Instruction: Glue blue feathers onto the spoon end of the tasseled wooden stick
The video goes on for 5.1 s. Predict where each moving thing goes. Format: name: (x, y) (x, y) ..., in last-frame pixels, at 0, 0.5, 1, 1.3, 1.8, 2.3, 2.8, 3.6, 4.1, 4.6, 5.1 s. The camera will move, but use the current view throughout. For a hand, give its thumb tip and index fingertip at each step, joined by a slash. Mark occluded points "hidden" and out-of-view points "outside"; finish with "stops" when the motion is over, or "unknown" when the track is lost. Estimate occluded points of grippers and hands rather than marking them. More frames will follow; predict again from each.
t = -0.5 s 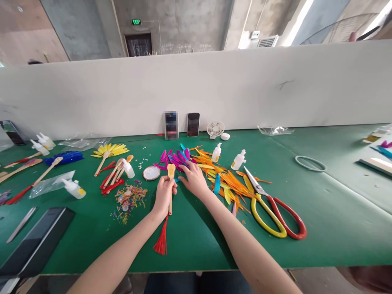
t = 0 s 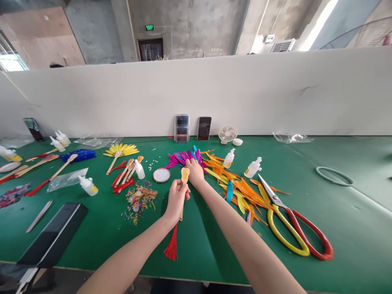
turquoise blue feather: (230, 192) (230, 192) (230, 192) (230, 192) (230, 192) (230, 192) (230, 192) (230, 174) (230, 163) (217, 169) (217, 165)
bunch of magenta feathers: (183, 158) (183, 158) (183, 158) (186, 158) (185, 159) (186, 160) (191, 166) stops
right hand: (188, 165)/(185, 164) (185, 162)/(184, 163) (181, 165)/(177, 165) (172, 165)/(169, 161) (185, 159)/(193, 154) (183, 165)/(186, 161) (211, 165)/(207, 163) (227, 180)/(221, 180) (225, 163)/(226, 163) (220, 160)/(218, 166) (210, 168)/(203, 167)

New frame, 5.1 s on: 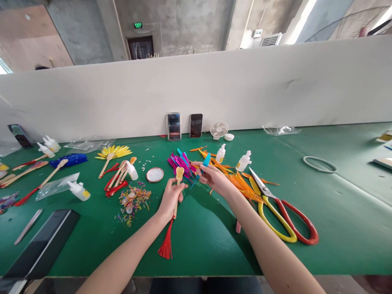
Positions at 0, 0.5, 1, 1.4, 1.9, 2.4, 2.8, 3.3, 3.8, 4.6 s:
turquoise blue feather: (206, 163) (197, 166) (205, 159) (205, 160) (203, 161) (202, 161) stops
left hand: (186, 182)/(180, 183) (188, 183)/(181, 181) (187, 180)/(182, 184) (191, 188)/(190, 187) (192, 188)/(190, 188) (192, 186)/(189, 189) (192, 186)/(188, 190) (194, 186)/(190, 189) (193, 185)/(190, 189) (191, 185)/(188, 191)
right hand: (200, 166)/(194, 166) (187, 176)/(191, 179) (195, 166)/(197, 170) (195, 166)/(202, 173) (194, 167)/(201, 174) (194, 167)/(200, 174) (191, 171)/(197, 175) (192, 170)/(197, 175) (194, 168)/(197, 175) (191, 169)/(196, 174)

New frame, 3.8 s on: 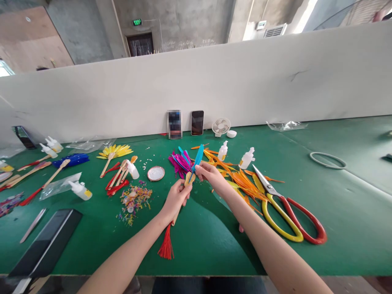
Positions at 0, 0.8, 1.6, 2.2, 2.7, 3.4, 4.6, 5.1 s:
wooden stick with red tassel: (179, 206) (179, 207) (173, 202) stops
turquoise blue feather: (198, 158) (198, 159) (173, 153) (170, 154) (170, 154) (172, 146) (175, 148) (176, 148)
turquoise blue feather: (187, 157) (187, 157) (187, 157) (213, 151) (205, 149) (167, 162) (165, 167) (165, 166)
left hand: (193, 184)/(190, 188) (191, 183)/(188, 190) (178, 174)/(176, 181) (177, 174)/(173, 181) (177, 176)/(174, 180) (178, 176)/(177, 173) (180, 178)/(179, 175) (180, 178)/(180, 175)
right hand: (194, 166)/(198, 173) (192, 168)/(196, 172) (196, 175)/(194, 175) (202, 170)/(204, 171) (199, 167)/(199, 167) (180, 186)/(183, 187) (180, 186)/(185, 189) (181, 185)/(179, 188)

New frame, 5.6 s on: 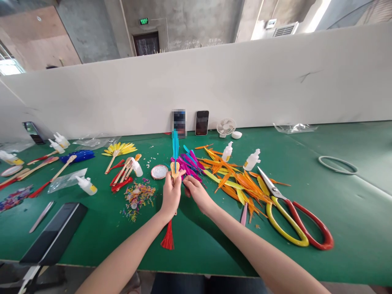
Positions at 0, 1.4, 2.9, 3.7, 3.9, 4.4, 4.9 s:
turquoise blue feather: (175, 145) (183, 145) (184, 145) (179, 144) (178, 144) (170, 142) (176, 143)
turquoise blue feather: (173, 162) (173, 162) (174, 162) (165, 165) (164, 166) (159, 165) (163, 165)

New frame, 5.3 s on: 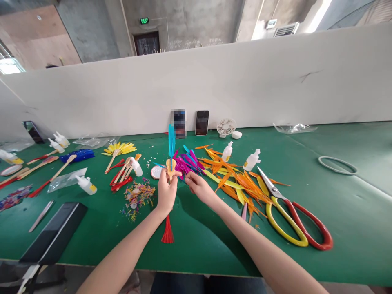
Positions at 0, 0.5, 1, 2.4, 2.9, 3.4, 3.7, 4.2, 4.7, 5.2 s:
wooden stick with red tassel: (170, 194) (169, 194) (164, 190) (166, 195) (165, 194) (169, 196) (168, 193) (174, 195) (177, 198) (177, 200)
turquoise blue feather: (171, 141) (170, 142) (156, 140) (165, 139) (163, 138) (177, 143) (169, 142) (168, 146) (177, 147) (185, 148)
turquoise blue feather: (160, 165) (160, 164) hidden hidden hidden (164, 163) (184, 158) (202, 155) (212, 162) (209, 161)
left hand: (175, 175)/(174, 173) (175, 174)/(175, 173) (167, 171)/(168, 170) (172, 175)/(173, 172) (171, 174)/(170, 170) (177, 175)/(177, 173) (175, 171)/(172, 167) (180, 169)/(178, 172) (187, 174)/(182, 177) (190, 177)/(186, 180)

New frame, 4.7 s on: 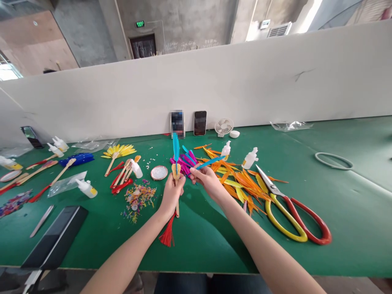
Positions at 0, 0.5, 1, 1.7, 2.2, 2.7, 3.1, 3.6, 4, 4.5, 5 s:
turquoise blue feather: (176, 148) (184, 149) (180, 150) (188, 151) (188, 152) (189, 152) (188, 152) (189, 152) (192, 153) stops
turquoise blue feather: (211, 162) (208, 161) (206, 159) (204, 159) (204, 159) (203, 156) (202, 156) (201, 156) (203, 159) (205, 158) (206, 159)
left hand: (187, 175)/(182, 177) (190, 177)/(186, 181) (189, 177)/(183, 181) (190, 177)/(187, 183) (189, 177)/(188, 182) (191, 179)/(188, 182) (190, 179)/(187, 182) (191, 180)/(187, 183) stops

